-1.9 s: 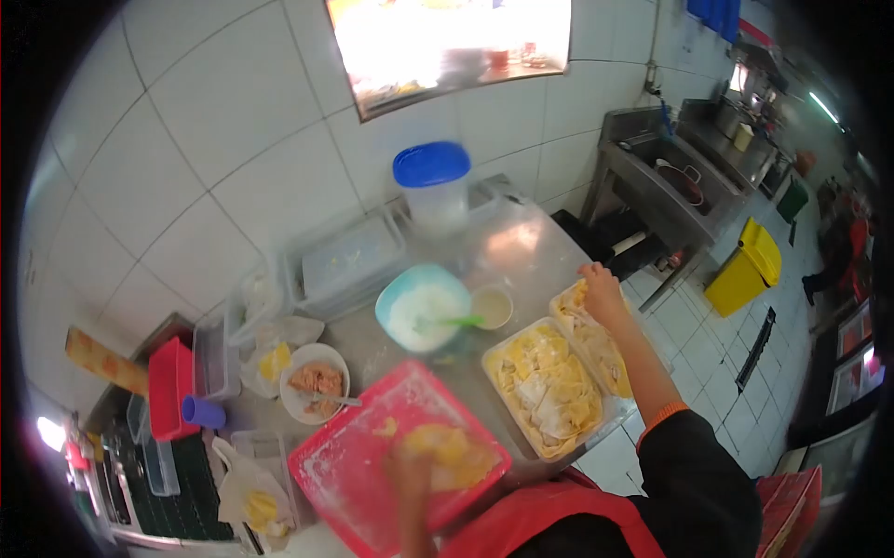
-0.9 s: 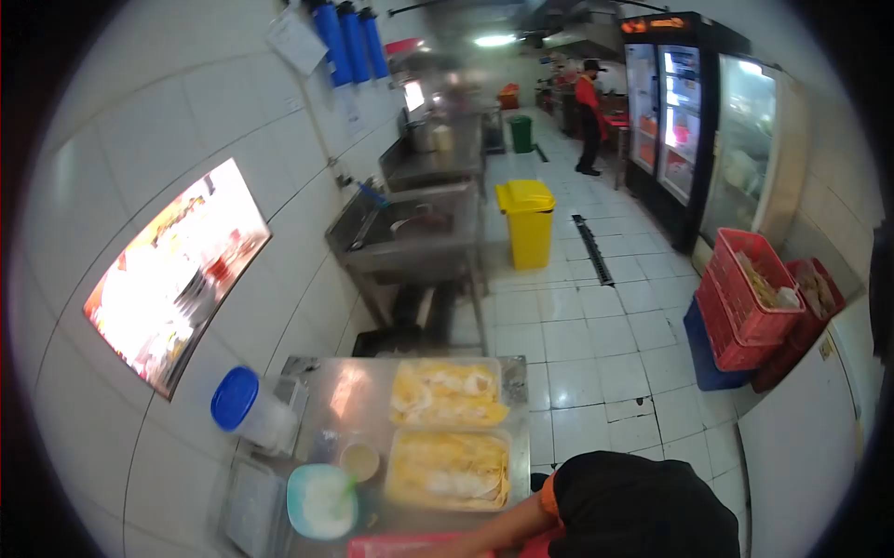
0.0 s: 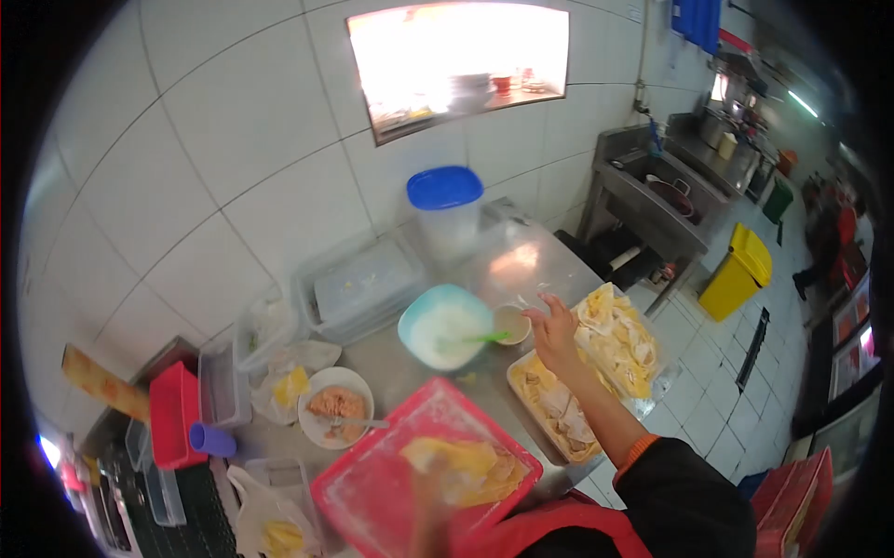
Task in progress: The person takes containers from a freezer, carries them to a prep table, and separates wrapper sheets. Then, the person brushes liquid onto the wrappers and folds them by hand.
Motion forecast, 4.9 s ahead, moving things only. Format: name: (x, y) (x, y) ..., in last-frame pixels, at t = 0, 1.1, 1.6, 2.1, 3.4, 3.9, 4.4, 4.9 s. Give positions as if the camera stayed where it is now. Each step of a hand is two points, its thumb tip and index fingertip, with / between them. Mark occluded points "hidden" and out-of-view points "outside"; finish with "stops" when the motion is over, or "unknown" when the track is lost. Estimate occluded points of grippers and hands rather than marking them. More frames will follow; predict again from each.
stack of yellow wrapper sheets: (447, 462) (488, 465) (472, 468) (470, 468) (479, 459) (469, 496) (594, 553) outside
left hand: (436, 455)/(440, 449) (527, 450)/(511, 422) (443, 470)/(420, 462) (447, 464)/(435, 469) (505, 458)/(475, 441) (487, 488)/(488, 470) (594, 541)/(579, 537) outside
right hand: (526, 319)/(523, 317) (562, 446)/(538, 421) (614, 319)/(605, 305) (511, 422)/(498, 414) (505, 425)/(498, 412) (496, 485)/(472, 473) (585, 542)/(570, 551) outside

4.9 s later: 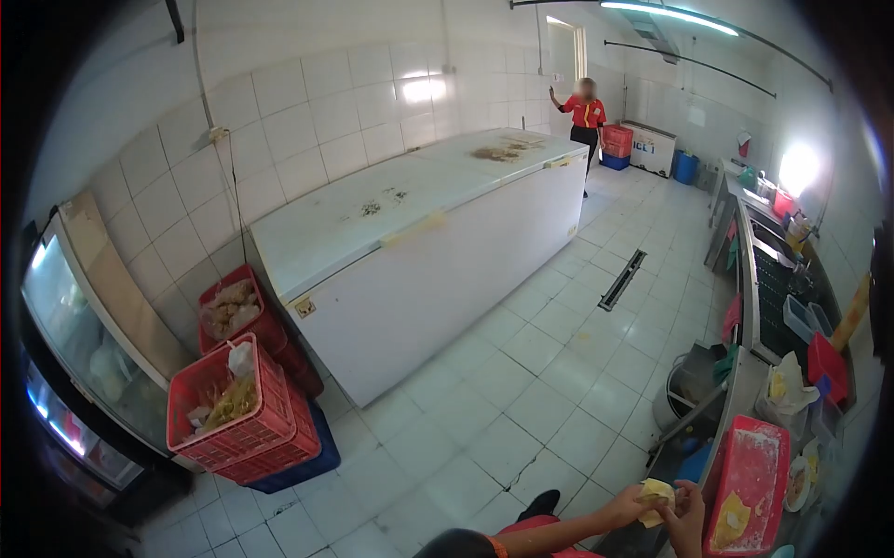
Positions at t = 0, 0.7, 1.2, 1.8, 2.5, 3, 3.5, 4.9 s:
stack of yellow wrapper sheets: (655, 501) (681, 525) (694, 522) (693, 525) (695, 535) (694, 529) (687, 524) (686, 517)
left hand: (664, 500)/(667, 499) (677, 516)/(681, 520) (687, 523)/(694, 521) (678, 540)/(687, 534) (681, 540)/(694, 530) (689, 510)/(685, 530) (681, 502)/(691, 518) (682, 499)/(694, 508)
right hand: (663, 503)/(677, 483) (686, 533)/(710, 515) (684, 546)/(707, 527) (692, 541)/(707, 529) (711, 535)/(721, 526) (709, 532)/(718, 522) (711, 533)/(716, 526) (696, 542)/(707, 529)

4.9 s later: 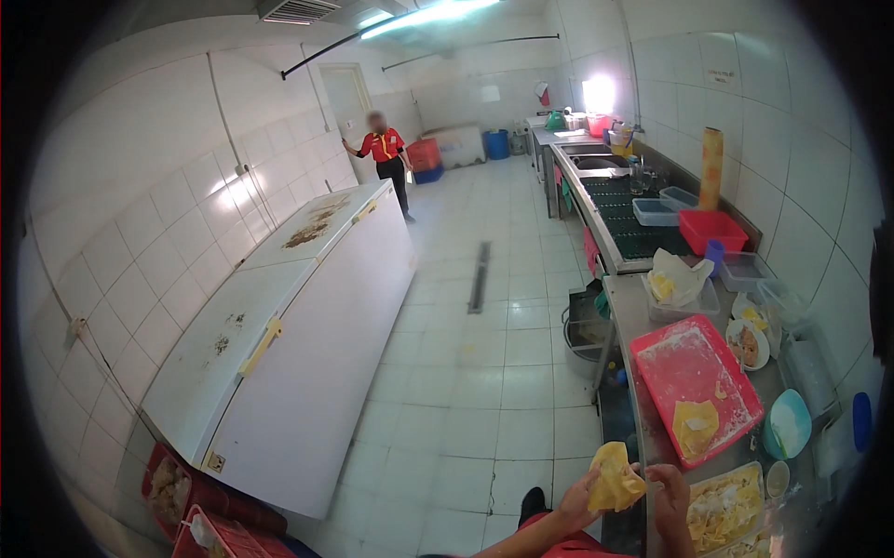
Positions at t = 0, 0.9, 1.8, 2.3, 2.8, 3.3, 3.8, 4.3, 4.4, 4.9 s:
stack of yellow wrapper sheets: (615, 478) (613, 482) (560, 494) (485, 532) outside outside outside outside outside outside
left hand: (601, 464)/(626, 460) (603, 466)/(626, 463) (568, 490)/(579, 478) (489, 528)/(505, 516) outside outside outside outside outside outside
right hand: (647, 490)/(651, 473) (642, 495)/(646, 478) (585, 521)/(579, 508) (504, 540)/(503, 522) outside outside outside outside outside outside

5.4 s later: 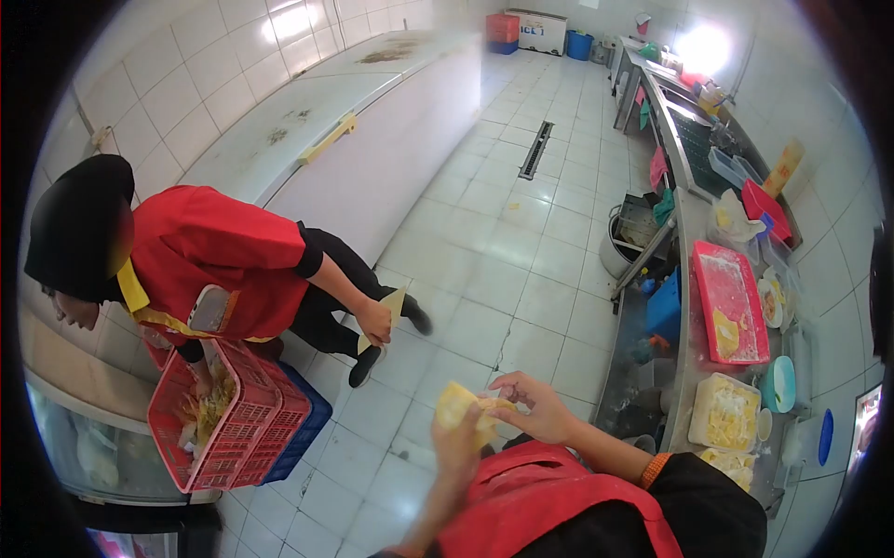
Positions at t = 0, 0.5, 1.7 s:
stack of yellow wrapper sheets: (464, 414) (470, 405) (584, 353)
left hand: (474, 404)/(470, 393) (490, 401)/(482, 389) (589, 346)/(583, 333)
right hand: (495, 412)/(492, 388) (499, 406)/(497, 382) (605, 359)/(609, 340)

